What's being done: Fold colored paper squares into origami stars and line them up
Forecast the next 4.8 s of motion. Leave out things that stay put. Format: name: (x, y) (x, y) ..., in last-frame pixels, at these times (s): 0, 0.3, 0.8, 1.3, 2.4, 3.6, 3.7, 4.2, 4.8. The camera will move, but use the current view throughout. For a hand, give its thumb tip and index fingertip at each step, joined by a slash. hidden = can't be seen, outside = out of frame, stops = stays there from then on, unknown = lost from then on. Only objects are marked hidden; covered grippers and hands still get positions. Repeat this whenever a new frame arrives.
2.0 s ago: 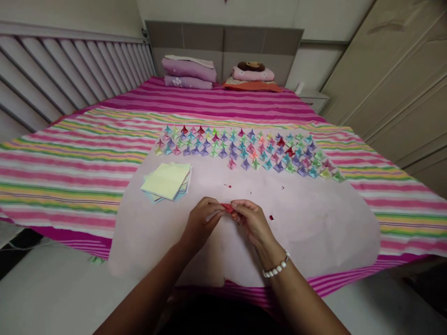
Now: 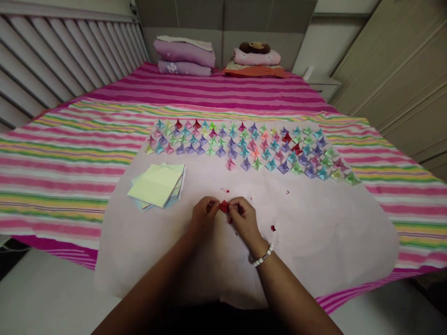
red origami star: (223, 207) (226, 208) (224, 207) (224, 206) (214, 162) (221, 162) stops
left hand: (218, 203)/(219, 204) (223, 204)/(222, 204) (216, 208)/(224, 208) (215, 211)/(222, 208) (209, 168)/(212, 170) (169, 182)/(163, 175) (173, 189)/(161, 177) (173, 195)/(160, 180) (170, 197)/(160, 181)
right hand: (230, 206)/(228, 208) (231, 207)/(228, 208) (235, 208)/(228, 209) (236, 209)/(230, 208) (240, 201)/(236, 198) stops

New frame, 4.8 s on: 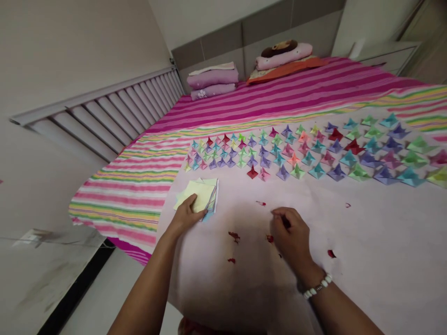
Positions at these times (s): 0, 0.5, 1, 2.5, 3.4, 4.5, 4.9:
pale yellow paper sheet: (198, 194) (198, 193) (198, 193) (199, 192) (197, 190) (176, 197) (181, 212)
left hand: (206, 210)/(197, 194) (206, 210)/(197, 195) (202, 208)/(197, 195) (204, 209)/(199, 198) (215, 196)/(200, 195) (177, 191)/(178, 198) (170, 205)/(178, 197)
right hand: (278, 216)/(272, 214) (278, 216)/(272, 214) (277, 217)/(272, 214) (277, 217)/(272, 214) (277, 216)/(271, 214) (276, 217)/(271, 215) (268, 218)/(267, 214)

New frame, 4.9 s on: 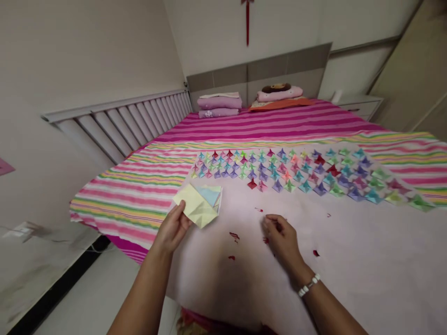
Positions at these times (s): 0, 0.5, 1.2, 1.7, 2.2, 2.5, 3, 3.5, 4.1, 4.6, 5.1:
pale yellow paper sheet: (196, 207) (251, 237) (251, 241) (250, 245) (256, 264) (251, 243) (239, 241) (241, 244) (244, 241) (257, 236) (264, 247)
left hand: (186, 200)/(192, 195) (249, 229)/(253, 227) (250, 238)/(258, 238) (248, 242)/(257, 241) (242, 241)/(261, 252) (243, 265)/(256, 234) (247, 241)/(246, 223) (249, 246)/(247, 225) (256, 252)/(263, 240) (264, 249)/(266, 244) (266, 250)/(263, 250)
right hand: (266, 220)/(265, 217) (260, 238)/(261, 238) (272, 250)/(269, 229) (271, 255)/(263, 242) (275, 242)/(275, 220) (275, 238)/(281, 218) (265, 250)/(261, 242) (274, 272)/(260, 256) (264, 258)/(266, 258) (266, 242)/(268, 240) (272, 235)/(271, 239)

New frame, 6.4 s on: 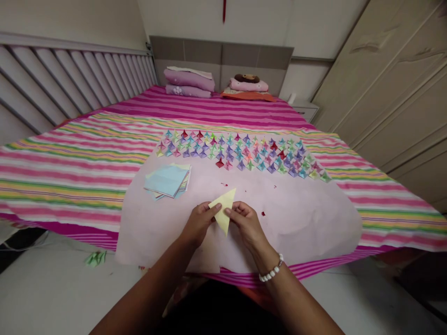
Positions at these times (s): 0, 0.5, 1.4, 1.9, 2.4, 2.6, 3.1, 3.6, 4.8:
pale yellow paper sheet: (223, 209) (224, 211) (225, 211) (225, 212) (229, 205) (228, 202) (229, 213) (227, 199) (229, 199)
left hand: (224, 204)/(225, 210) (224, 205)/(229, 217) (224, 206)/(229, 219) (226, 205)/(230, 213) (230, 204)/(222, 193) (231, 207)/(222, 190) (221, 209)/(228, 197) (223, 203)/(226, 201) (226, 203)/(225, 194)
right hand: (226, 208)/(228, 209) (230, 205)/(229, 210) (230, 206)/(228, 211) (229, 208)/(227, 207) (232, 205)/(231, 206) (231, 207)/(227, 205) (236, 208)/(231, 203) (241, 200)/(236, 197) (231, 204)/(230, 204)

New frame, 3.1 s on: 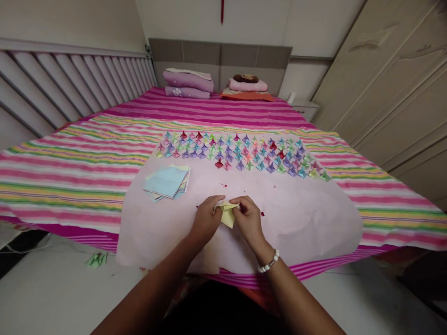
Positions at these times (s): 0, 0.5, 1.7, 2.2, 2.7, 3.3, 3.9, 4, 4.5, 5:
pale yellow paper sheet: (228, 213) (226, 200) (227, 199) (228, 202) (225, 202) (228, 203) stops
left hand: (220, 210)/(226, 198) (221, 204)/(224, 202) (224, 204)/(223, 195) (221, 209)/(227, 207) (221, 204)/(223, 199) (221, 210)/(226, 208) (225, 210)/(225, 206) (224, 208)/(225, 205) (221, 202)/(215, 190) (226, 211)/(229, 210)

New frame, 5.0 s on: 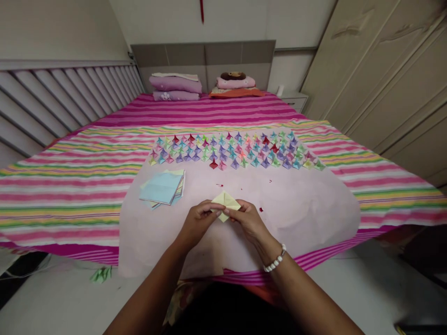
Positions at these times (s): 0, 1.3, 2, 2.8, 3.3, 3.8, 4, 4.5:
left hand: (223, 212)/(226, 211) (223, 208)/(223, 209) (222, 207)/(220, 209) (220, 207)/(220, 202) (219, 208)/(221, 202) (219, 209)/(213, 211) (222, 210)/(216, 212) (227, 211)/(221, 205)

